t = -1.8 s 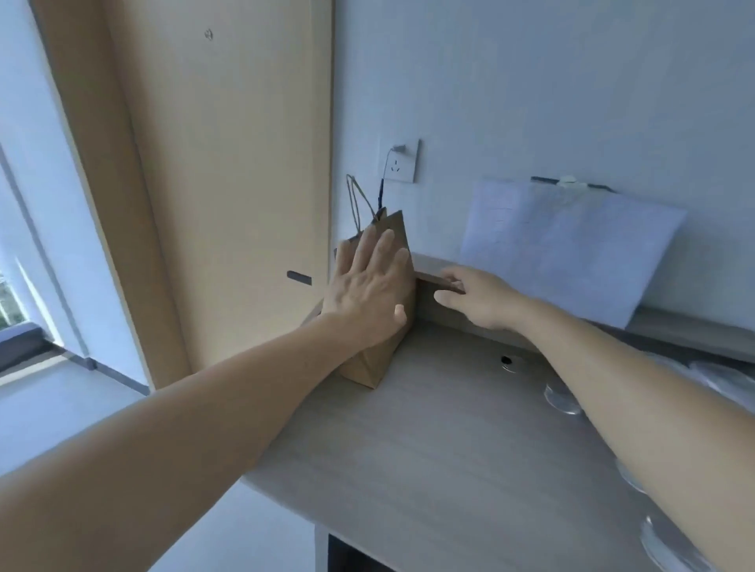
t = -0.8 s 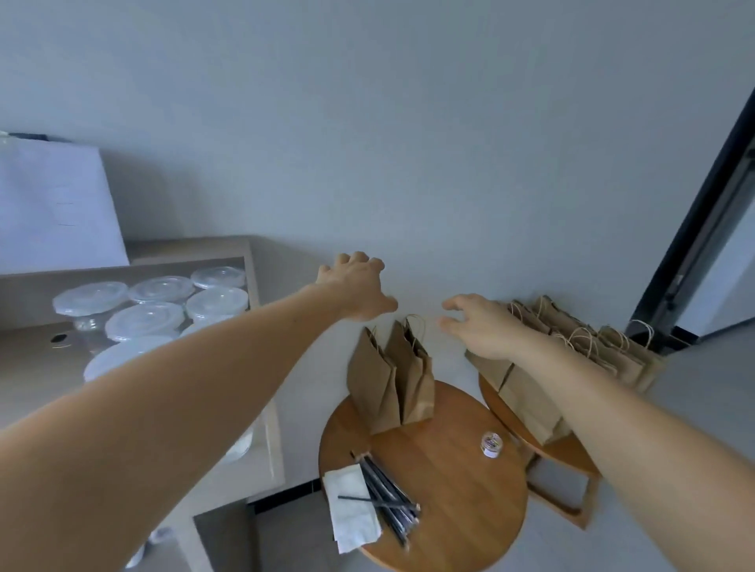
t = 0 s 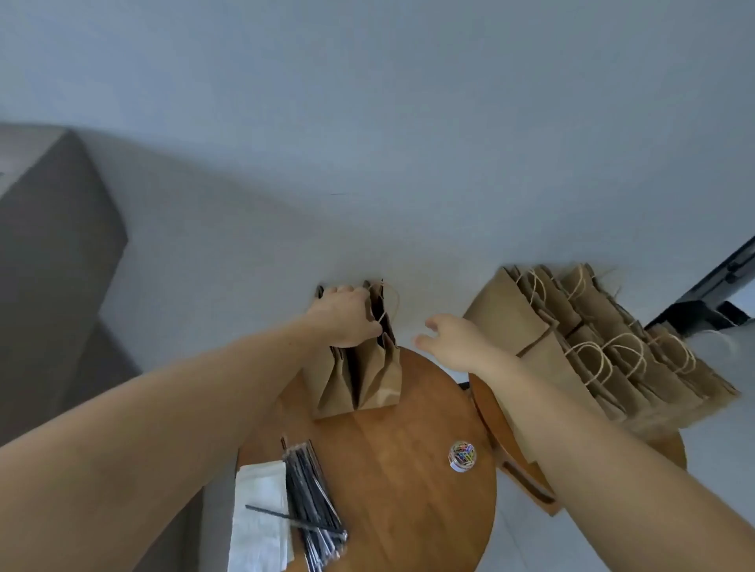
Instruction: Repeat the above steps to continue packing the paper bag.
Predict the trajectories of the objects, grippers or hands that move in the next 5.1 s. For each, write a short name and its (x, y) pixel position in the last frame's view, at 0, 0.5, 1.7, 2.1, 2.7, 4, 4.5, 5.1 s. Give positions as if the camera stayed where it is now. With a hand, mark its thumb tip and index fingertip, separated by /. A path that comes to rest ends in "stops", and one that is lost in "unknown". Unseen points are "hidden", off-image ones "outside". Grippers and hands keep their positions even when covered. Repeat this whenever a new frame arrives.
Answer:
brown paper bag with handles: (379, 360) (379, 343) (420, 467) (419, 468) (413, 465) stops
left hand: (378, 324)/(364, 298) (371, 356)/(351, 335) (410, 476)/(401, 475) (367, 479)/(361, 481) (384, 445)/(360, 401) outside outside outside
right hand: (413, 335)/(428, 317) (391, 338)/(398, 351) (429, 453)/(443, 465) (457, 448)/(464, 446) (451, 425)/(434, 387) outside outside outside

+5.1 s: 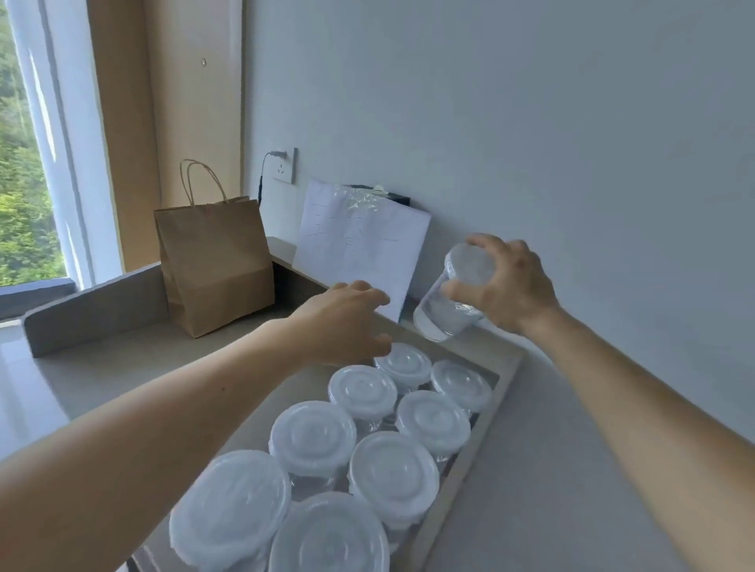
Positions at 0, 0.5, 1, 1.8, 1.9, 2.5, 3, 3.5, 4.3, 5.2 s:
clear lidded plastic cup: (454, 292) outside outside outside outside outside hidden hidden hidden hidden
left hand: (392, 338)/(390, 295) outside/(701, 533) outside outside outside outside outside outside outside outside
right hand: (441, 285)/(464, 240) outside outside outside outside outside outside outside outside outside

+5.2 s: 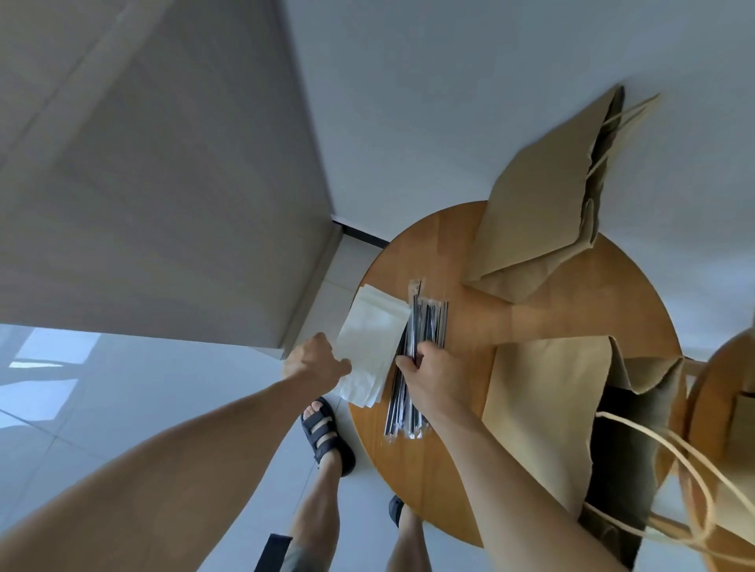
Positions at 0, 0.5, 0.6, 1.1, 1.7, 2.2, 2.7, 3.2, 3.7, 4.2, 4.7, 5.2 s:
brown paper bag with handles: (578, 430) (578, 430) (578, 430) (578, 430) (578, 430) (578, 430) (578, 430) (578, 430) (604, 463) (594, 432) (577, 444) (592, 457)
wrapped black straw: (413, 348) (409, 348) (409, 350) (410, 353) (452, 315) (490, 324) (625, 343) outside (623, 411) hidden hidden hidden
white paper napkin: (370, 344) (372, 346) (371, 346) (373, 347) (455, 305) (489, 316) (605, 335) (714, 314) (601, 422) (542, 382) hidden hidden
left hand: (344, 358)/(327, 354) (355, 363)/(330, 362) (346, 359)/(332, 362) (364, 356)/(347, 359) (438, 345)/(442, 343) (487, 344)/(495, 298) (616, 362)/(590, 312) (591, 567)/(574, 424) (552, 452)/(554, 480) (542, 452)/(534, 468) (546, 445)/(540, 461) outside/(627, 445)
right hand: (400, 355)/(418, 370) (397, 356)/(412, 371) (398, 357)/(413, 373) (394, 356)/(408, 364) (447, 296)/(445, 313) (527, 276)/(519, 284) (628, 304)/(630, 280) outside (625, 437)/(631, 436) (553, 401)/(545, 402) (591, 403)/(595, 379) (705, 440)/(625, 443)

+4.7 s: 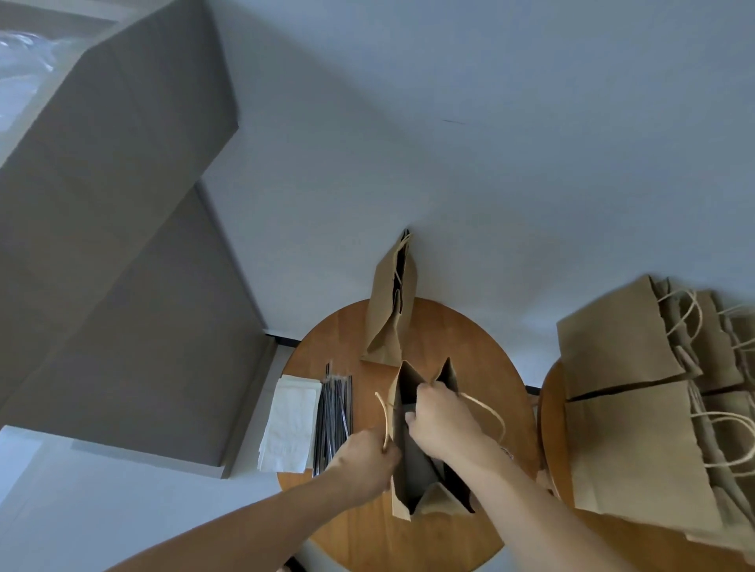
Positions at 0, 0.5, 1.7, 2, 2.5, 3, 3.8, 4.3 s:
brown paper bag with handles: (427, 446) (427, 446) (442, 432) (443, 430) (448, 433) (444, 435) stops
yellow paper clip: hidden hidden hidden hidden hidden (508, 434) (457, 387) (456, 381)
left hand: (395, 443)/(395, 457) (469, 498)/(437, 427) (438, 393)/(434, 398) (436, 392)/(436, 404) (435, 396)/(436, 407) (437, 394)/(440, 405) (441, 388)/(436, 391) (444, 380)/(436, 390)
right hand: (408, 404)/(415, 392) (460, 407)/(437, 427) (505, 377)/(496, 381) (517, 446)/(519, 454) (500, 457)/(508, 472) (509, 440)/(508, 442) (460, 379)/(465, 376) (457, 371)/(458, 371)

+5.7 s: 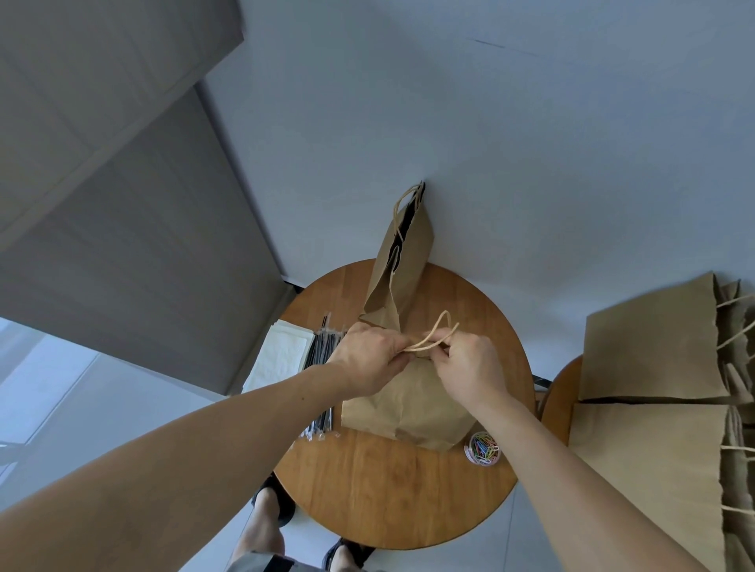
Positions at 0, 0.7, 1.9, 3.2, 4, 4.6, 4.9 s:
brown paper bag with handles: (408, 403) (405, 406) (419, 389) outside outside outside outside
yellow paper clip: hidden (421, 367) outside stops
left hand: (407, 349)/(408, 354) (410, 351)/(408, 359) (350, 364)/(354, 372) unknown
right hand: (430, 344)/(420, 337) (418, 356)/(417, 356) (488, 382)/(484, 387) unknown

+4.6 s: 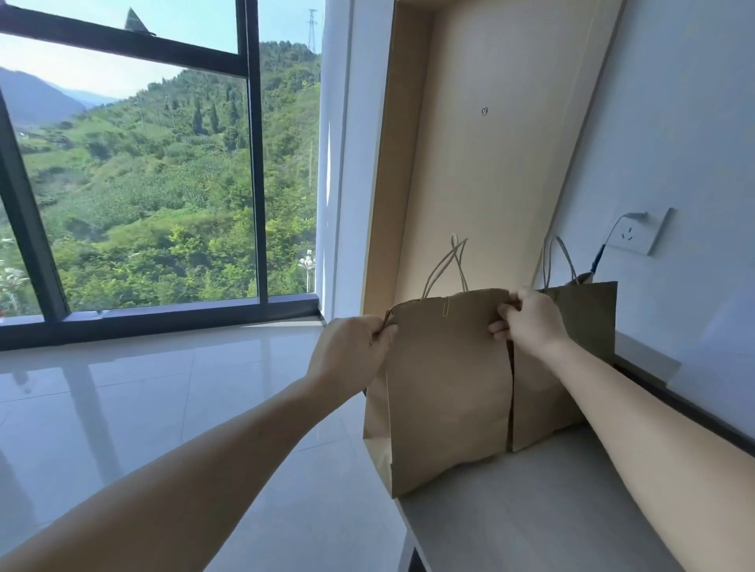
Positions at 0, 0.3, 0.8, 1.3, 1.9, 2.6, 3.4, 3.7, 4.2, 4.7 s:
brown paper bag with handles: (442, 389) (453, 385) (469, 375) (469, 375) (469, 375) hidden hidden hidden hidden hidden
left hand: (390, 322)/(375, 353) (398, 323)/(384, 354) (394, 342)/(392, 307) (630, 569)/(622, 463) unknown
right hand: (505, 307)/(500, 304) (513, 305)/(503, 293) (495, 346)/(510, 302) outside unknown

